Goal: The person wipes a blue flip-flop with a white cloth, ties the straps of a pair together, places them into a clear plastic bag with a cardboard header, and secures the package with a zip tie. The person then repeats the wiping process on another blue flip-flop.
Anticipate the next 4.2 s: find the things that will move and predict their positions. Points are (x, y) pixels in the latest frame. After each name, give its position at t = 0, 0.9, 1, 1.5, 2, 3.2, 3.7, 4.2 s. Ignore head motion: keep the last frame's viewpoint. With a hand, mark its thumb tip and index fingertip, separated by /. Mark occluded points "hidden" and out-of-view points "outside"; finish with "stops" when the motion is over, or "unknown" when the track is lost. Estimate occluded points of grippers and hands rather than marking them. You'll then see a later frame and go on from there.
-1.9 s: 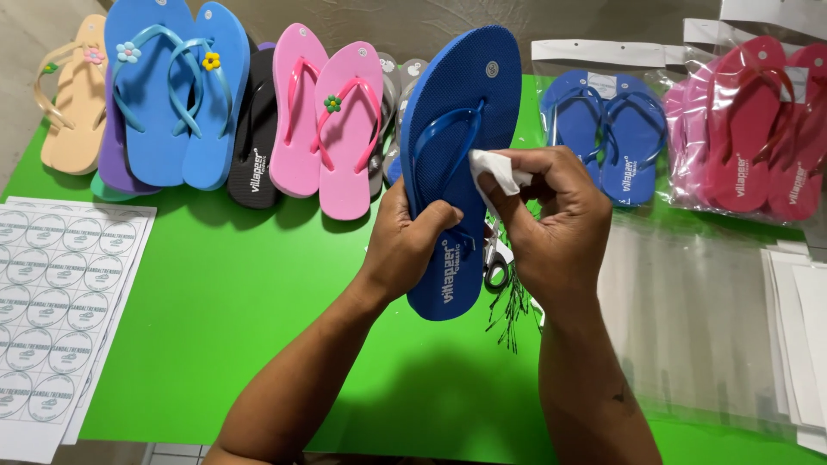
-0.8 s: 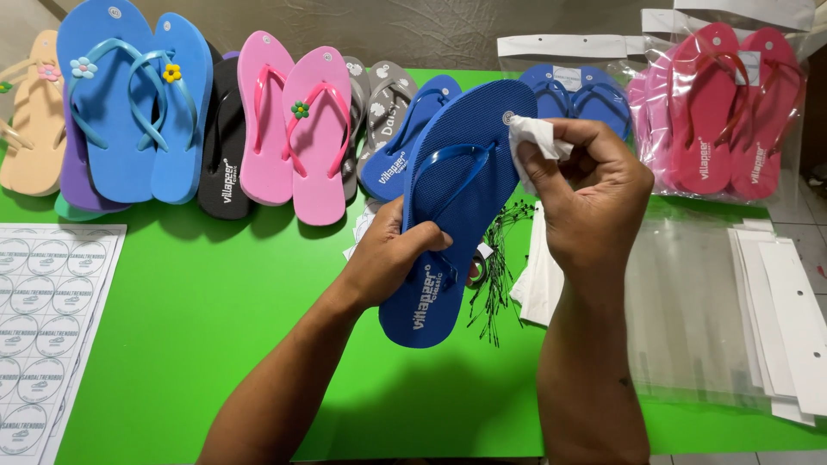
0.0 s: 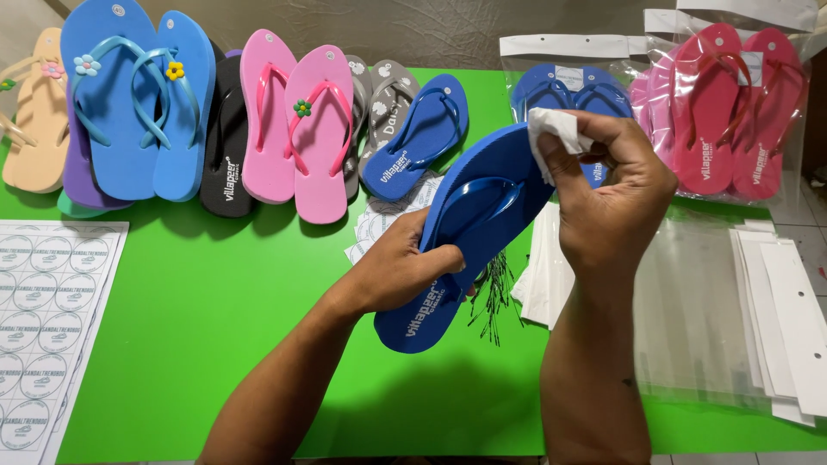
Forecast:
blue flip-flop: (468, 232) (453, 214) (442, 208) (454, 204) (461, 203) (434, 187) (365, 156) (321, 159)
white cloth: (554, 134) (599, 124) (601, 123) (508, 158) (511, 138) (460, 172) (424, 225) (392, 309)
left hand: (461, 262)/(473, 230) (424, 186)/(438, 160) (401, 176)/(463, 187) (476, 227)/(468, 197) (438, 198)/(458, 163) (387, 179)/(437, 175) (318, 161)/(372, 136) (274, 153)/(344, 111)
right hand: (539, 137)/(558, 123) (582, 124)/(605, 115) (586, 126)/(611, 110) (503, 181)/(525, 139) (501, 153)/(512, 124) (461, 187)/(463, 172) (428, 242)/(421, 217) (411, 320)/(386, 303)

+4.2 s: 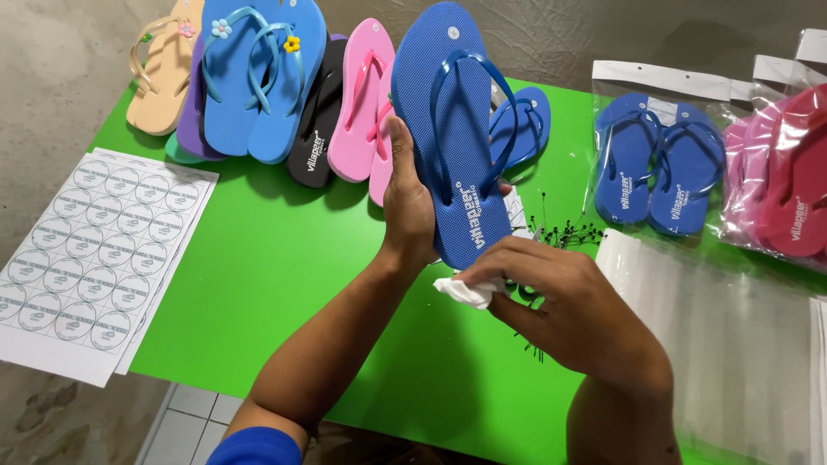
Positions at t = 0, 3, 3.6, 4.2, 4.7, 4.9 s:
blue flip-flop: (452, 136) (323, 264) stops
blue flip-flop: (514, 133) (578, 121) (632, 196) (603, 216) (551, 232) (535, 203)
white cloth: (469, 291) outside (815, 157) (727, 146) (666, 149) (692, 141)
left hand: (392, 129)/(455, 101) (523, 197)/(485, 131) (572, 272)/(531, 220) (545, 202)/(550, 164) (555, 203)/(568, 192) (544, 174)/(545, 173)
right hand: (484, 305)/(465, 283) outside (817, 166)/outside (736, 150)/(718, 150) (680, 160)/(628, 155) (684, 148)/(697, 140)

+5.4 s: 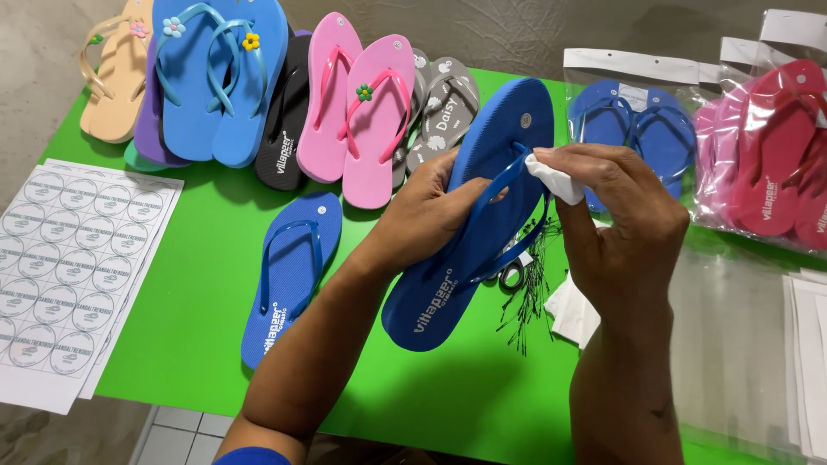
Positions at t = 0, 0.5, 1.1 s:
blue flip-flop: (476, 213) (454, 187) (437, 157)
white cloth: (556, 178) (537, 192) (509, 231)
left hand: (491, 188)/(501, 185) (455, 145)/(456, 147) (444, 141)/(440, 102)
right hand: (543, 177)/(546, 154) (515, 192)/(530, 172) (486, 238)/(493, 223)

